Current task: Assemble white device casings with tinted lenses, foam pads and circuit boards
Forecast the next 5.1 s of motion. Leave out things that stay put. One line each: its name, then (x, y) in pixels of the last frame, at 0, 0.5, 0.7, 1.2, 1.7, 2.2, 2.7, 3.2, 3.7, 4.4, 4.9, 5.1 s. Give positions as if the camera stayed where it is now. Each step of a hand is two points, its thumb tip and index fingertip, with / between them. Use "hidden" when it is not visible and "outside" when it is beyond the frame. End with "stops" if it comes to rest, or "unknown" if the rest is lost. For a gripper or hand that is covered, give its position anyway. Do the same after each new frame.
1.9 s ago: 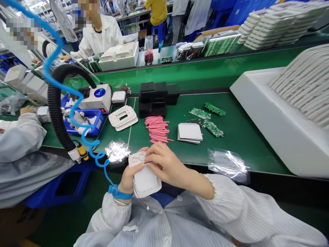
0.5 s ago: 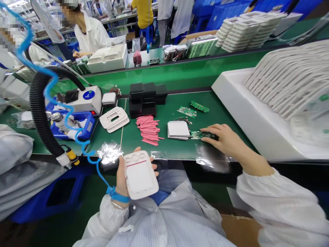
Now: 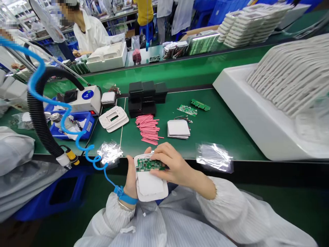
white device casing with display: (151, 178) (147, 179) (147, 181) (150, 170) (138, 152) (145, 157) (146, 159) (148, 161) (149, 162) (154, 199) (140, 147) (140, 148)
green circuit board: (151, 165) (148, 165) (148, 167) (140, 161) (128, 153) (135, 156) (135, 158) (137, 158) (139, 160) (145, 178) hidden hidden
left hand: (131, 154)/(149, 147) (142, 163)/(149, 151) (142, 166)/(150, 153) (145, 166)/(145, 153) (135, 156)/(131, 148) (139, 160)/(137, 152) (138, 158)/(130, 144) (140, 158)/(131, 144) (140, 159)/(132, 147) (144, 170)/(155, 170) (137, 156)/(133, 146) (138, 157)/(134, 147)
right hand: (150, 170)/(150, 162) (150, 170)/(147, 162) (150, 172)/(148, 166) (156, 158)/(155, 151) (148, 165)/(146, 169) (149, 161)/(151, 168) (149, 162)/(149, 168) (147, 166)/(147, 171) (151, 170)/(146, 173) (154, 175)/(150, 179) (168, 163)/(176, 173) (163, 165)/(163, 170)

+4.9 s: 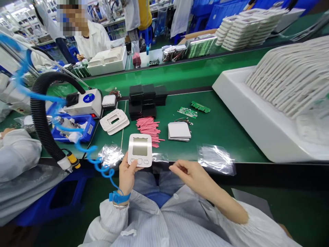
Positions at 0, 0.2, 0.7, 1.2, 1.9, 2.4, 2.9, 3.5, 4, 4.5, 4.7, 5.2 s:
white device casing with display: (140, 150) (140, 151) (141, 151) (147, 158) (150, 159) (150, 159) (150, 159) (157, 159) (175, 74) (168, 59) (163, 65) (163, 65)
green circuit board: hidden hidden hidden hidden hidden hidden hidden (142, 163) (173, 61) (167, 54) (162, 62) (162, 62)
left hand: (138, 159)/(134, 149) (139, 160)/(135, 150) (139, 160)/(135, 152) (143, 167)/(140, 159) (146, 167)/(143, 159) (146, 167)/(143, 159) (145, 167)/(142, 159) (140, 167)/(138, 151) (134, 147)/(121, 137) (134, 143)/(127, 135) (135, 143)/(129, 135) (133, 145)/(130, 139)
right hand: (170, 166)/(177, 176) (164, 168)/(164, 173) (167, 167)/(172, 175) (161, 157)/(162, 157) (157, 150)/(157, 151) (157, 149)/(157, 149) (160, 148)/(158, 141) (173, 137)/(172, 154) (183, 79)/(185, 87) (168, 64)/(168, 66) (150, 106)/(151, 101) (151, 111)/(149, 113)

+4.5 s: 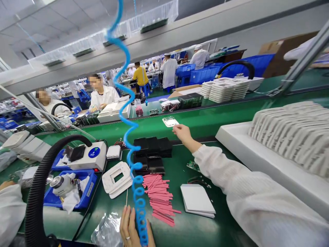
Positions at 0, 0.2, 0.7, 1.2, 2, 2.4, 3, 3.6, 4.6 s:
white device casing with display: (170, 122) (167, 128) stops
green circuit board: (168, 119) (165, 125) stops
dark tinted lens: hidden (154, 164) (154, 168) outside outside outside outside outside outside
left hand: (142, 218)/(133, 209) (144, 220)/(136, 210) (141, 233)/(138, 213) outside/(159, 243) outside outside outside outside outside/(155, 238)
right hand: (171, 125)/(170, 125) (157, 165)/(158, 158) (160, 173)/(157, 173) outside/(159, 236) outside outside outside outside outside/(172, 242)

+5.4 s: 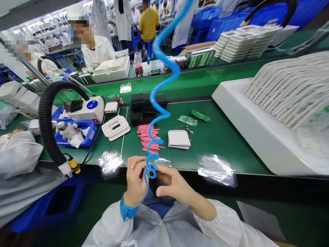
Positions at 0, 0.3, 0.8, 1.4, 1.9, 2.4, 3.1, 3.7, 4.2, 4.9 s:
dark tinted lens: (157, 181) (155, 180) (151, 175) (151, 176) (151, 179) (155, 174) (167, 174) (177, 185) (163, 192) (149, 160)
white device casing frame: (115, 126) (115, 126) (115, 126) (115, 126) (115, 126) (115, 126) (115, 127) (147, 162) (136, 163) (145, 159)
left hand: (146, 167)/(150, 166) (147, 168)/(151, 169) (146, 170)/(147, 160) (143, 167)/(146, 166) (144, 168)/(146, 170) (148, 175)/(149, 176) (113, 134)/(112, 131) (140, 171)/(141, 164) (141, 172)/(140, 145) (132, 159)/(149, 147)
right hand: (157, 196)/(146, 165) (150, 192)/(145, 163) (152, 185)/(142, 163) (150, 191)/(140, 164) (155, 196)/(139, 170) (158, 177)/(143, 167) (170, 166)/(159, 160) (178, 179)/(158, 169) (172, 189)/(149, 178) (138, 162)/(148, 147)

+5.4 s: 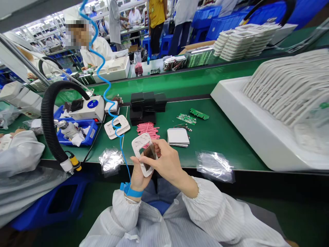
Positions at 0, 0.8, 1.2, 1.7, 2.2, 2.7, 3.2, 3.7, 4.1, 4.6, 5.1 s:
dark tinted lens: (149, 156) (142, 158) (142, 158) (141, 157) (137, 157) (132, 156) (141, 167) (92, 194) (61, 210) (66, 194) (101, 202)
white device casing frame: (144, 154) (142, 156) (142, 155) (143, 156) (140, 155) (138, 154) (140, 165) (85, 195) (52, 213) (57, 198) (90, 203)
white pad with wires: (178, 135) (177, 135) (181, 131) (156, 164) (158, 166) (147, 165) (149, 185) (113, 220) (99, 192) (86, 187) (124, 185)
left hand: (132, 153)/(150, 145) (128, 156)/(152, 151) (134, 156)/(151, 152) (148, 164)/(152, 152) unknown
right hand: (139, 157)/(149, 146) (178, 145)/(176, 129) (178, 143)/(182, 126) (151, 185)/(152, 147) (157, 166)/(155, 164) (219, 159)/(224, 161) (160, 206)/(156, 186) (135, 243)/(106, 205) (105, 179)/(94, 191) (96, 175)/(81, 187) (137, 171)/(118, 182)

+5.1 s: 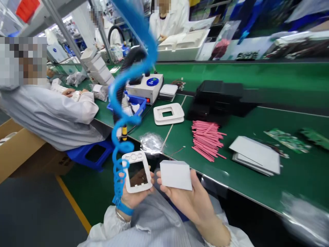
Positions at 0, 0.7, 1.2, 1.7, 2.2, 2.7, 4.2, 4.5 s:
dark tinted lens: (137, 174) (192, 171) (193, 167) hidden hidden hidden hidden hidden
white device casing frame: (137, 172) (193, 169) (193, 164) (192, 164) (195, 165) (177, 165) (197, 186) (199, 191)
white pad with wires: (176, 175) (268, 196) (221, 170) (194, 165) (194, 169) (177, 168) (197, 191) (199, 195)
left hand: (123, 172)/(148, 168) (169, 157)/(214, 172) (171, 151)/(207, 164) (171, 150)/(197, 152) (173, 153)/(205, 160) (167, 150)/(178, 140) (199, 175)/(204, 159) (200, 173)/(206, 158)
right hand: (192, 168)/(165, 168) (309, 199)/(253, 177) (220, 186)/(222, 156) (203, 174)/(202, 159) (219, 169)/(220, 158) (251, 167)/(244, 168) (209, 173)/(209, 171) (228, 170)/(226, 164)

